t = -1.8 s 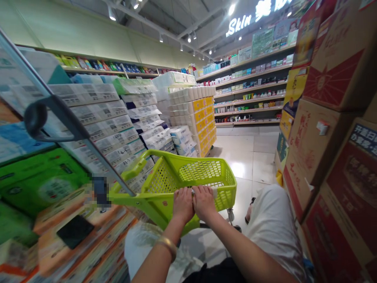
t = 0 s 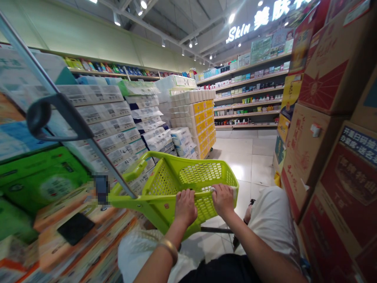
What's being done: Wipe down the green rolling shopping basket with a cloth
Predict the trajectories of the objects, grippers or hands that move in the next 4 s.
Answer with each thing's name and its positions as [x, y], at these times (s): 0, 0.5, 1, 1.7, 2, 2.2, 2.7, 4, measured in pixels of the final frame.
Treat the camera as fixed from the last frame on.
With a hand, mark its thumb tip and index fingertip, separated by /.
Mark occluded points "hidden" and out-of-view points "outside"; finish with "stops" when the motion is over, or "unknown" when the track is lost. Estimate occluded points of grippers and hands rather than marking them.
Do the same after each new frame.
right hand: [214, 191]/[211, 188] [221, 191]/[218, 188] [204, 195]/[200, 192] [203, 194]/[200, 192] [223, 189]/[220, 187] [206, 192]/[204, 191] [225, 189]/[222, 186] [225, 193]/[221, 188]

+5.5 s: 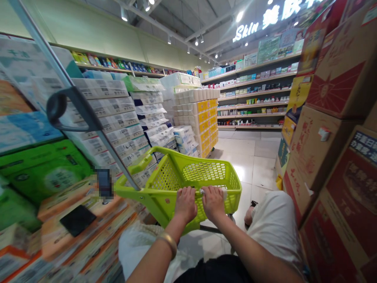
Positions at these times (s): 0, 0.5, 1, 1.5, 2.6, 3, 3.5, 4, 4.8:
green rolling shopping basket: [186, 185] [187, 185] [187, 185] [188, 185] [196, 183] [193, 183] [194, 181] [199, 183] [206, 181]
small white cloth: [220, 191] [231, 190] [229, 190] [219, 189] [232, 192] [220, 193] [225, 196] [230, 202] [229, 204]
left hand: [194, 204]/[196, 194] [195, 204]/[196, 194] [195, 205]/[197, 194] [196, 205]/[198, 193] [198, 202]/[200, 191] [193, 203]/[196, 193] [190, 200]/[193, 185] [194, 203]/[195, 186] [196, 199]/[196, 182]
right hand: [205, 194]/[202, 190] [222, 193]/[218, 189] [224, 193]/[220, 189] [208, 194]/[205, 190] [227, 195]/[224, 189] [218, 197]/[214, 191] [227, 200]/[223, 193] [232, 205]/[228, 199] [231, 208]/[228, 201]

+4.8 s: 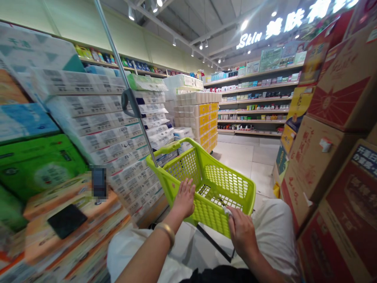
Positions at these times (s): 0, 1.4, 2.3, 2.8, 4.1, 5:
green rolling shopping basket: [205, 186] [200, 180] [199, 178] [197, 181] stops
small white cloth: [227, 211] [223, 197] [202, 210] [208, 208] [216, 209] [215, 207]
left hand: [194, 204]/[194, 186] [200, 225]/[204, 205] [193, 218]/[195, 206] [191, 220]/[192, 209] stops
right hand: [230, 216]/[226, 208] [227, 202]/[221, 195] [199, 217]/[193, 211] [201, 214]/[198, 211] [203, 215]/[199, 212] [212, 211]/[208, 207]

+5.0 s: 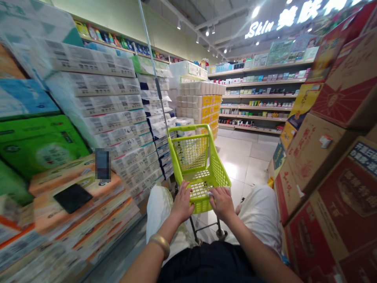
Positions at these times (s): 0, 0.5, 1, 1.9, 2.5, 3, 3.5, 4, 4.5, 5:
green rolling shopping basket: [198, 168] [199, 168] [203, 167] stops
small white cloth: [214, 193] [213, 192] [214, 189] [216, 189] [225, 186] [218, 189] [208, 191] [216, 191] [225, 187] [221, 189]
left hand: [190, 204]/[193, 193] [193, 203]/[196, 192] [193, 198]/[196, 189] [197, 198]/[200, 188] [198, 197]/[200, 189] [197, 198]/[199, 189] [197, 197]/[200, 188] [198, 197]/[200, 188] [196, 199]/[199, 190] [195, 199]/[198, 191]
right hand: [211, 196]/[208, 193] [210, 196]/[207, 193] [212, 193]/[208, 189] [210, 193]/[207, 190] [222, 189]/[219, 186] [216, 192]/[213, 189] [201, 196]/[198, 192] [206, 193]/[204, 190] [222, 188]/[220, 187] [220, 191]/[218, 189]

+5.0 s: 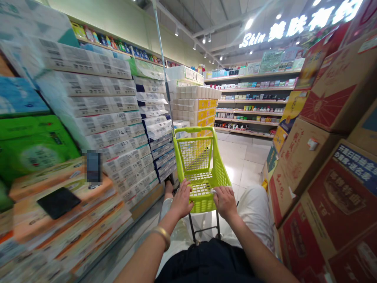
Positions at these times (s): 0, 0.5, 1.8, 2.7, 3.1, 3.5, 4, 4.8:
small white cloth: [216, 191] [199, 196] [211, 193] [213, 192] [213, 193] [205, 194] [218, 191] [205, 195]
right hand: [215, 193]/[213, 191] [197, 199]/[194, 195] [210, 196]/[206, 193] [208, 195]/[205, 193] [213, 194]/[210, 192] [195, 199]/[192, 193] [207, 195]/[205, 192] [197, 201]/[193, 194]

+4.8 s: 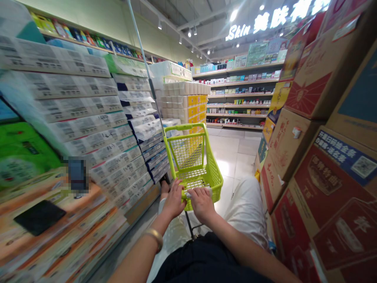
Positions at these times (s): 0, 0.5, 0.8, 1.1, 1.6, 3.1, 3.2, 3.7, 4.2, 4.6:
small white cloth: [199, 192] [203, 191] [208, 190] [201, 191] [211, 188] [199, 192] [206, 190] [209, 191] [199, 195] [197, 195]
left hand: [183, 200]/[185, 191] [182, 201]/[185, 191] [181, 201]/[184, 192] [184, 200]/[186, 190] [184, 201]/[187, 190] [187, 200]/[190, 190] [187, 201]/[189, 191] [182, 202]/[187, 192] [165, 196]/[171, 183] [188, 207]/[193, 190]
right hand: [191, 199]/[187, 193] [195, 194]/[193, 192] [201, 194]/[198, 191] [194, 195]/[191, 191] [204, 193]/[201, 190] [196, 197]/[192, 193] [204, 193]/[201, 190] [208, 195]/[205, 192] [201, 199]/[195, 195] [201, 195]/[193, 193]

